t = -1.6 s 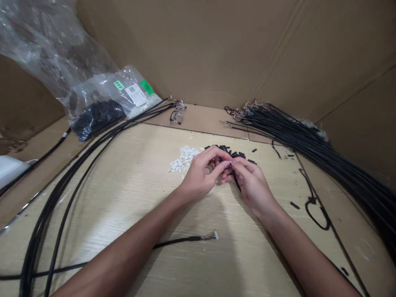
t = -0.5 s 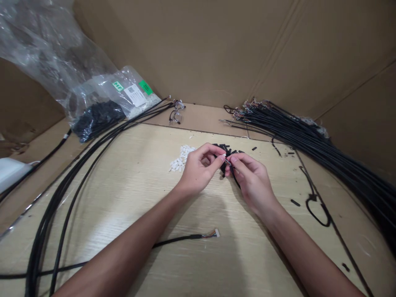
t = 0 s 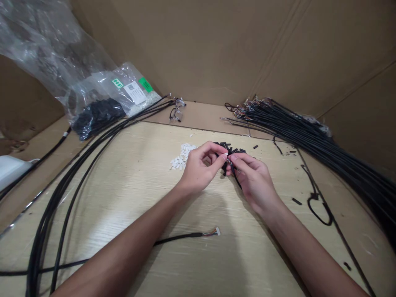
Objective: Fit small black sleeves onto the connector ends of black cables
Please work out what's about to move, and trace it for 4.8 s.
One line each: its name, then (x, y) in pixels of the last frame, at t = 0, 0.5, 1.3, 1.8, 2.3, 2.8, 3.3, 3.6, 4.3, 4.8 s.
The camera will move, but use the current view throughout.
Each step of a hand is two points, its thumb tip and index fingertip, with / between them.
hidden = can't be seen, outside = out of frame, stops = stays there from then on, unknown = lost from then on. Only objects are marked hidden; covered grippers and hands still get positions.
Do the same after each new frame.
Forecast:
black cable with white connector: (238, 182) (239, 182) (241, 185) (241, 186) (240, 189) (238, 190) (237, 194) (237, 195) (236, 188) (236, 188)
right hand: (228, 155)/(229, 158) (226, 156)/(227, 160) (228, 156)/(228, 160) (225, 156)/(226, 162) stops

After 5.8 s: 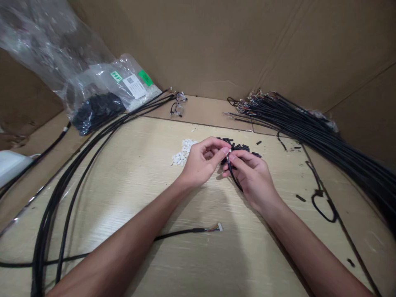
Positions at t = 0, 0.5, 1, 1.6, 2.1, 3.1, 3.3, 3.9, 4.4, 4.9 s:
black cable with white connector: (238, 185) (238, 187) (239, 191) (288, 214) (239, 184) (241, 181) (240, 181) (241, 178) (239, 181) (238, 183)
right hand: (226, 155)/(228, 157) (228, 155)/(226, 157) (229, 154)/(224, 155) (229, 153)/(230, 162) (227, 154)/(228, 158) (231, 149)/(232, 153) (227, 152)/(230, 156) (231, 151)/(233, 160) (229, 153)/(231, 158) (229, 155)/(230, 158)

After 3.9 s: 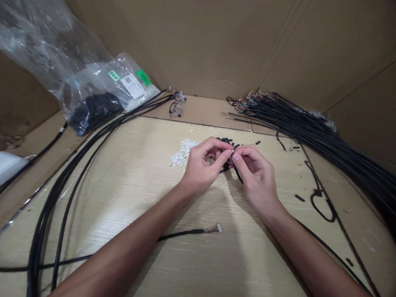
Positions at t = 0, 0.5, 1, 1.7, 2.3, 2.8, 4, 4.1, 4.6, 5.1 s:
black cable with white connector: (240, 178) (239, 182) (237, 183) (236, 184) stops
right hand: (230, 151)/(233, 160) (229, 154)/(231, 158) (228, 155)/(229, 159) (227, 153)/(227, 158) (227, 154)/(229, 159) (227, 153)/(225, 156) stops

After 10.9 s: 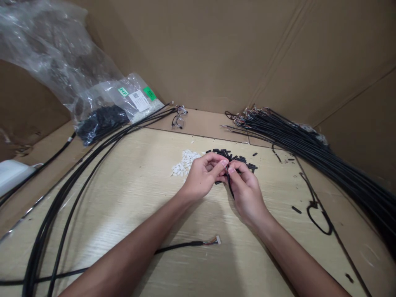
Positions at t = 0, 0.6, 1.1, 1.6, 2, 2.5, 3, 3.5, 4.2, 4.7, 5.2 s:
black cable with white connector: (232, 193) (234, 197) (233, 198) (234, 199) (235, 202) (235, 204) (236, 208) (236, 194) (235, 197) (235, 194) (224, 178)
left hand: (236, 162)/(227, 164) (235, 163)/(228, 164) (235, 163)/(228, 165) (235, 162)/(226, 166) (234, 161)/(227, 166) (235, 162)/(226, 169) (236, 165)/(226, 169) (237, 161)/(225, 167) (236, 164)/(226, 168) (230, 154)/(222, 160) (186, 117)/(179, 126)
right hand: (227, 165)/(228, 170) (227, 166)/(229, 172) (227, 166)/(227, 170) (227, 167)/(227, 169) (226, 167)/(227, 169) (227, 167)/(226, 169) (227, 166)/(226, 167) (225, 165)/(229, 169) (227, 165)/(227, 170) (225, 164)/(226, 169) (228, 184)/(234, 204)

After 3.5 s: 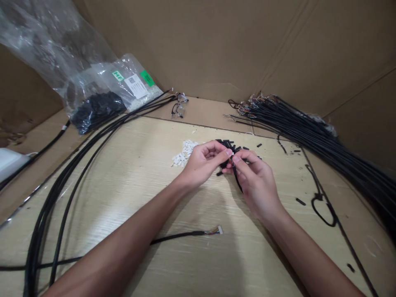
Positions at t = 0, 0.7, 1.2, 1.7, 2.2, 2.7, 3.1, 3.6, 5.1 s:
black cable with white connector: (239, 186) (238, 189) (238, 186) (228, 169) (250, 151) hidden outside (87, 147) hidden
left hand: (242, 151)/(228, 158) (241, 153)/(229, 158) (235, 143)/(224, 150) (187, 103)/(179, 113) outside/(183, 39) unknown
right hand: (229, 155)/(232, 160) (231, 155)/(231, 161) (229, 154)/(229, 160) (232, 174)/(237, 196) (302, 210)/(242, 210) (241, 227)/(195, 200) (247, 189)/(236, 184) (250, 184)/(243, 181) outside

